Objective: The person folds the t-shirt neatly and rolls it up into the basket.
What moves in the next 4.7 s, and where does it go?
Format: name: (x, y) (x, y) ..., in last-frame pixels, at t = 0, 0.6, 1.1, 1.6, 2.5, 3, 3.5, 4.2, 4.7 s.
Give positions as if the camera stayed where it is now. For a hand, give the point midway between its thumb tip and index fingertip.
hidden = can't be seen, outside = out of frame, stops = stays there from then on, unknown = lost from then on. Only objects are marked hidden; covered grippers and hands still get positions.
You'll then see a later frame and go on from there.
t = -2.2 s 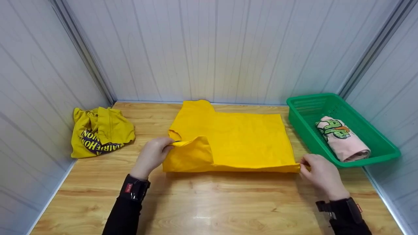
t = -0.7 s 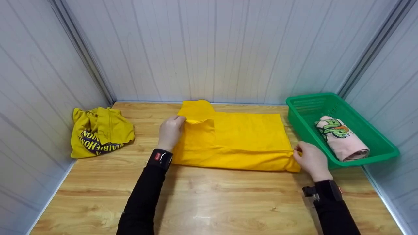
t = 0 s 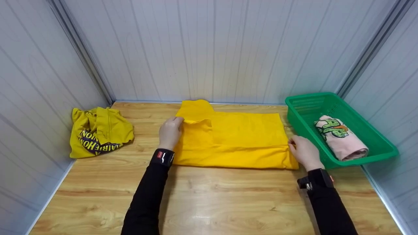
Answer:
left hand: (180, 120) (180, 122) (176, 132) (180, 146) (174, 164) (173, 162) (173, 162) (173, 167) (172, 170)
right hand: (287, 143) (286, 142) (286, 147) (283, 156) (283, 168) (283, 168) (284, 169) (286, 173) (287, 175)

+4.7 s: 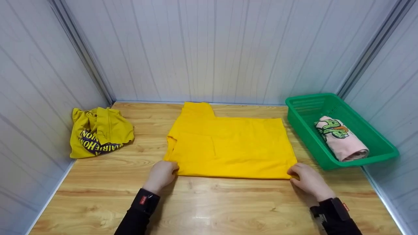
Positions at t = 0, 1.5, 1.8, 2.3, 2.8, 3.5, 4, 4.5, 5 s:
plain yellow t-shirt: (230, 148) (231, 157) (231, 159) stops
left hand: (172, 170) (171, 184) (171, 185) (170, 188) (170, 189) (180, 166) (178, 146) (174, 134) (172, 134)
right hand: (288, 176) (292, 190) (293, 191) (293, 193) (293, 194) (292, 175) (291, 162) (289, 149) (288, 145)

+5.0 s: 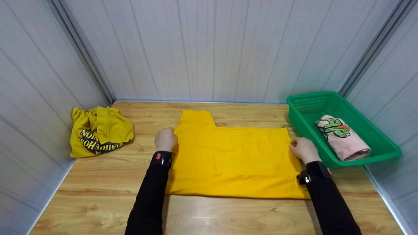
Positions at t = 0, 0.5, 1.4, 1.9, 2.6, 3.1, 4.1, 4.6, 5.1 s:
left hand: (172, 133) (173, 135) (180, 129) (187, 136) (201, 152) (201, 155) (187, 142) (183, 140) (178, 142)
right hand: (289, 144) (289, 146) (289, 146) (287, 146) (268, 156) (264, 162) (274, 150) (276, 147) (275, 146)

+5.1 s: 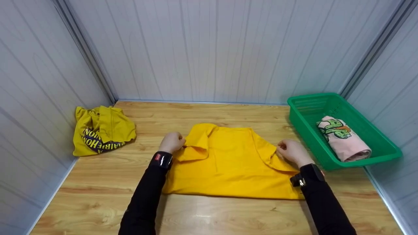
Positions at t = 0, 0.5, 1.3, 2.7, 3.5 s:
left hand: (180, 141) (182, 139) (185, 135) (182, 118) (182, 105)
right hand: (275, 146) (273, 146) (270, 146) (279, 130) (289, 122)

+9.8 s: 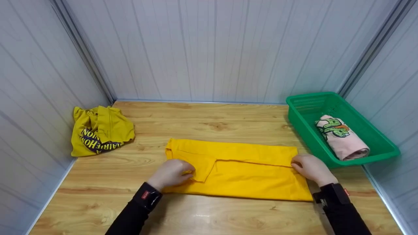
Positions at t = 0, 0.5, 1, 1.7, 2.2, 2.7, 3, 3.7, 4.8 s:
plain yellow t-shirt: (234, 169) (233, 169) (233, 169) (233, 169) (233, 169) (233, 169) (233, 169) (233, 168) (231, 151)
left hand: (191, 173) (198, 179) (200, 181) (202, 172) (204, 173) (200, 180) (199, 184) (200, 183) (201, 162)
right hand: (290, 164) (282, 171) (277, 180) (277, 180) (277, 181) (277, 182) (277, 183) (277, 183) (272, 164)

